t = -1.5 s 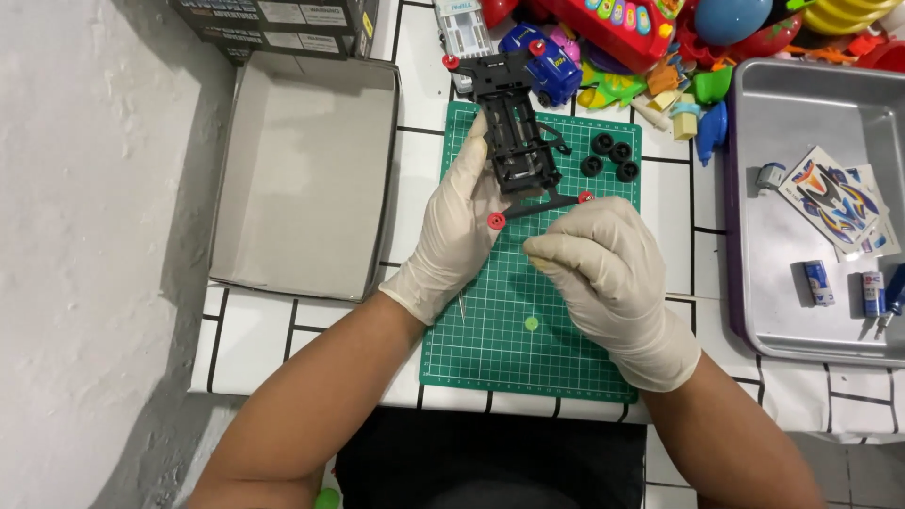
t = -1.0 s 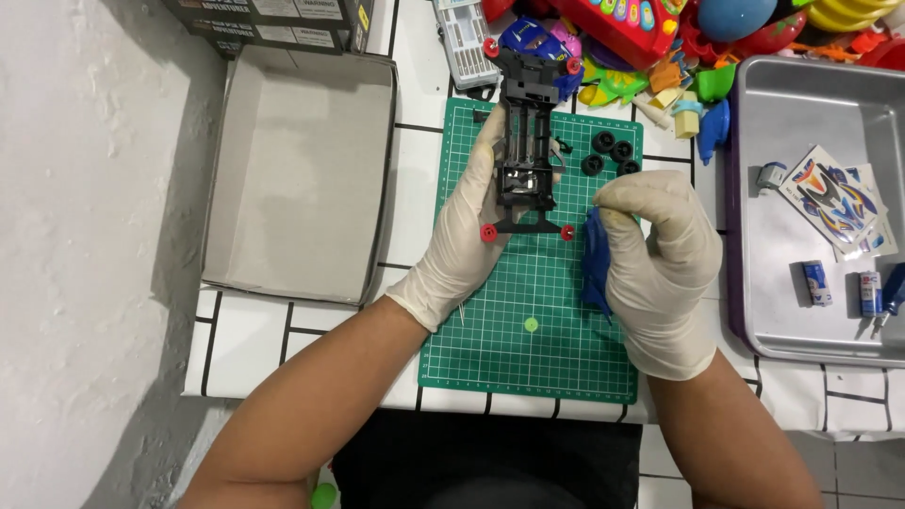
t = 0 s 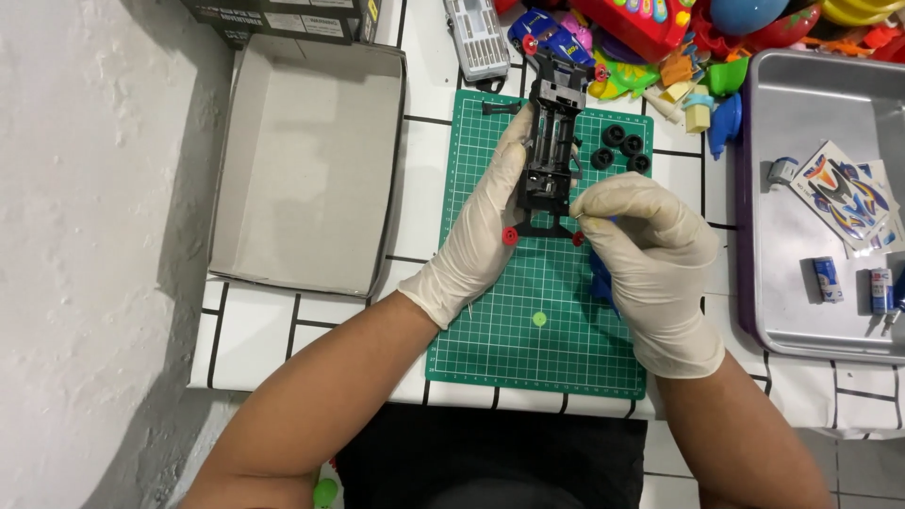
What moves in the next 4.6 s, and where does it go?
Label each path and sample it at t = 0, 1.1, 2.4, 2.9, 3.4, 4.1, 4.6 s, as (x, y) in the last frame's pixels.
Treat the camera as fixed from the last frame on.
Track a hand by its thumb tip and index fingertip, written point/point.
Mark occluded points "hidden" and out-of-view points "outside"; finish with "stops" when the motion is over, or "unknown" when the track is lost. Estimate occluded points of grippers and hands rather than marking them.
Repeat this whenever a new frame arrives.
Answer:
black toy car chassis with red rollers: (552, 146) (553, 145) (539, 143) (529, 137) (514, 135) stops
left hand: (505, 154)/(527, 111) (523, 157)/(536, 102) (524, 164)/(531, 92) (522, 166)/(519, 88) (508, 166)/(500, 86) (517, 171)/(509, 86) (498, 154)/(499, 84)
right hand: (573, 211)/(588, 206) (524, 245)/(526, 236) (522, 252)/(528, 241) (523, 249)/(530, 238) (520, 247)/(522, 246) (524, 246)/(523, 239) (514, 252)/(523, 224)

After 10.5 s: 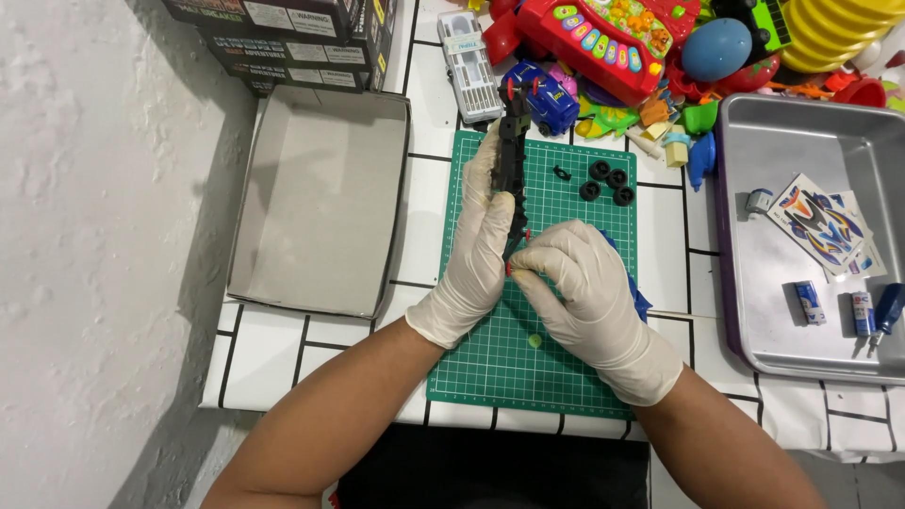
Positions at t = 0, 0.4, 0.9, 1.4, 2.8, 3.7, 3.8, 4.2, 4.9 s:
black toy car chassis with red rollers: (509, 173) (505, 167) (514, 172) (518, 175) (545, 208) (528, 188) (535, 188) (531, 232) (540, 247)
left hand: (503, 188)/(498, 126) (483, 182)/(487, 127) (493, 184)/(496, 130) (498, 187)/(501, 132) (529, 195)/(545, 152) (502, 178)/(507, 146) (500, 176)/(508, 147) (503, 178)/(510, 143) (526, 226)/(531, 180)
right hand: (515, 264)/(514, 262) (516, 267)/(515, 247) (516, 266)/(512, 258) (516, 264)/(512, 257) (564, 221)/(566, 183) (528, 269)/(554, 183) (532, 267)/(560, 180) (532, 298)/(549, 215) (540, 326)/(557, 248)

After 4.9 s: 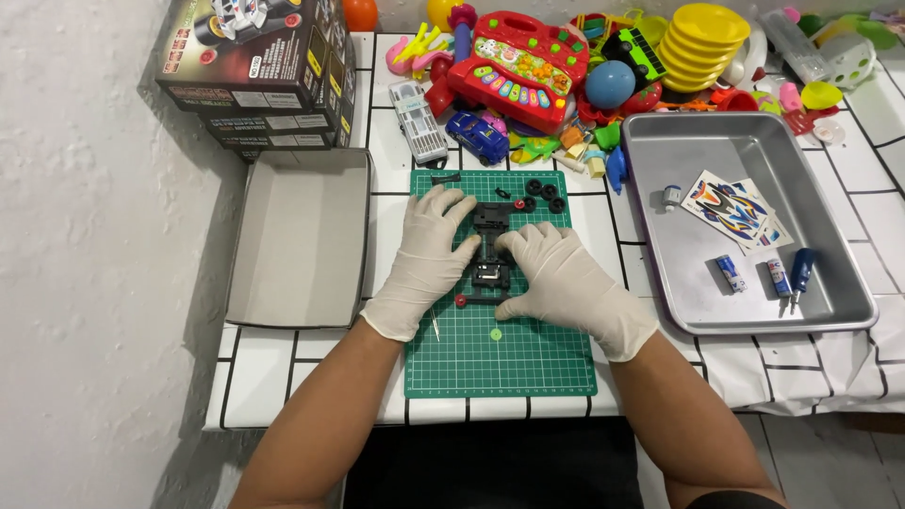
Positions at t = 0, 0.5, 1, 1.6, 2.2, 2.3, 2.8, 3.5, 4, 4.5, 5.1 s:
small silver and blue motor: (670, 195) (670, 195) (670, 195) (668, 177) (666, 159) (654, 157) (573, 194) (496, 261) (491, 269) stops
left hand: (478, 239)/(476, 200) (488, 246)/(482, 204) (486, 239)/(479, 196) (484, 228)/(474, 195) (478, 227)/(472, 201) (476, 224)/(472, 203) (489, 245)/(486, 210) (483, 290)/(486, 232) (481, 287)/(487, 235) (479, 289)/(480, 235) (477, 292)/(479, 236)
right hand: (497, 319)/(503, 251) (555, 189)/(560, 194) (554, 198)/(562, 197) (678, 182)/(686, 171) (660, 172)/(667, 153) (650, 173)/(650, 152) (577, 202)/(559, 186) (493, 270)/(488, 247) (487, 276)/(485, 259) (492, 280)/(486, 265) (497, 279)/(494, 273)

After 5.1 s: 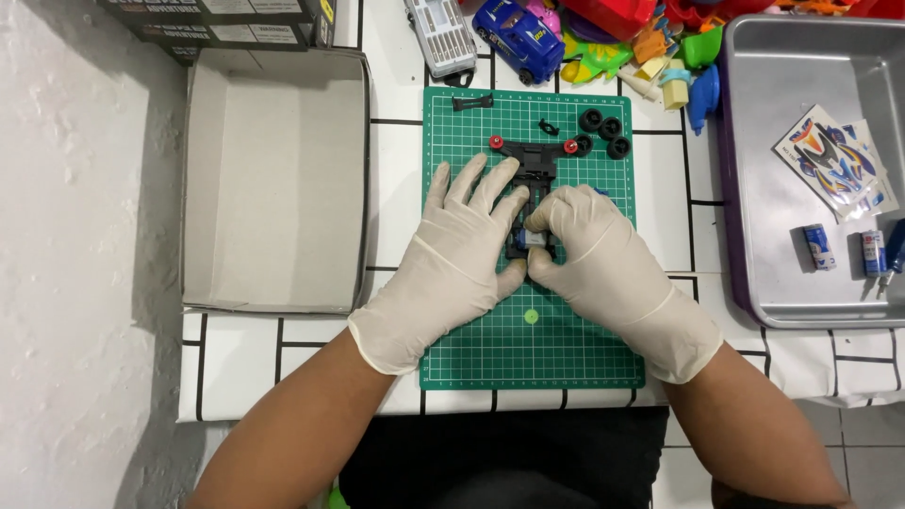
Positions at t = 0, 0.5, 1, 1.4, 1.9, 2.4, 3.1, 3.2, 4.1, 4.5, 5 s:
left hand: (518, 268)/(523, 192) (514, 268)/(522, 193) (516, 268)/(521, 192) (520, 268)/(525, 192) (529, 263)/(534, 216) (540, 258)/(544, 237) (497, 185)/(504, 122) (499, 188)/(506, 120) (520, 210)/(526, 127) (522, 208)/(524, 130) (474, 164)/(484, 121)
right hand: (540, 248)/(538, 241) (538, 247)/(538, 242) (542, 249)/(539, 241) (547, 238)/(534, 222) (547, 235)/(546, 231) (617, 168)/(599, 159) (597, 175)/(587, 133) (597, 174)/(584, 125) (591, 180)/(584, 128) (630, 167)/(619, 133) (596, 170)/(601, 150)

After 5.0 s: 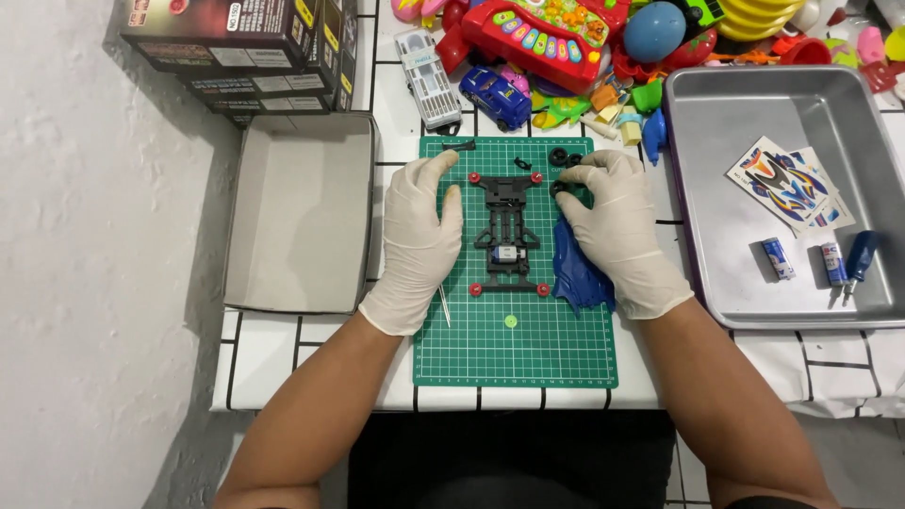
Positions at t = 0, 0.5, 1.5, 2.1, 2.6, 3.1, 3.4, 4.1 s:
thin metal axle rod: (444, 305) (444, 305) (444, 305) (444, 305) (444, 305) (434, 263) (500, 168) (516, 175)
black toy wheel: (557, 189) (557, 189) (557, 189) (557, 189) (557, 189) (556, 188) (567, 171) (543, 189)
left hand: (449, 189)/(454, 155) (450, 306)/(442, 267) (444, 332)/(422, 285) (425, 318)/(411, 307) (417, 315)/(413, 326) (430, 262)/(436, 265) (484, 178)/(491, 166) (497, 176)/(507, 175)
right hand: (562, 196)/(564, 179) (572, 184)/(572, 168) (571, 185)/(569, 168) (570, 186)/(570, 168) (574, 185)/(577, 167) (558, 200)/(567, 180) (564, 181)/(561, 157) (543, 187)/(542, 158)

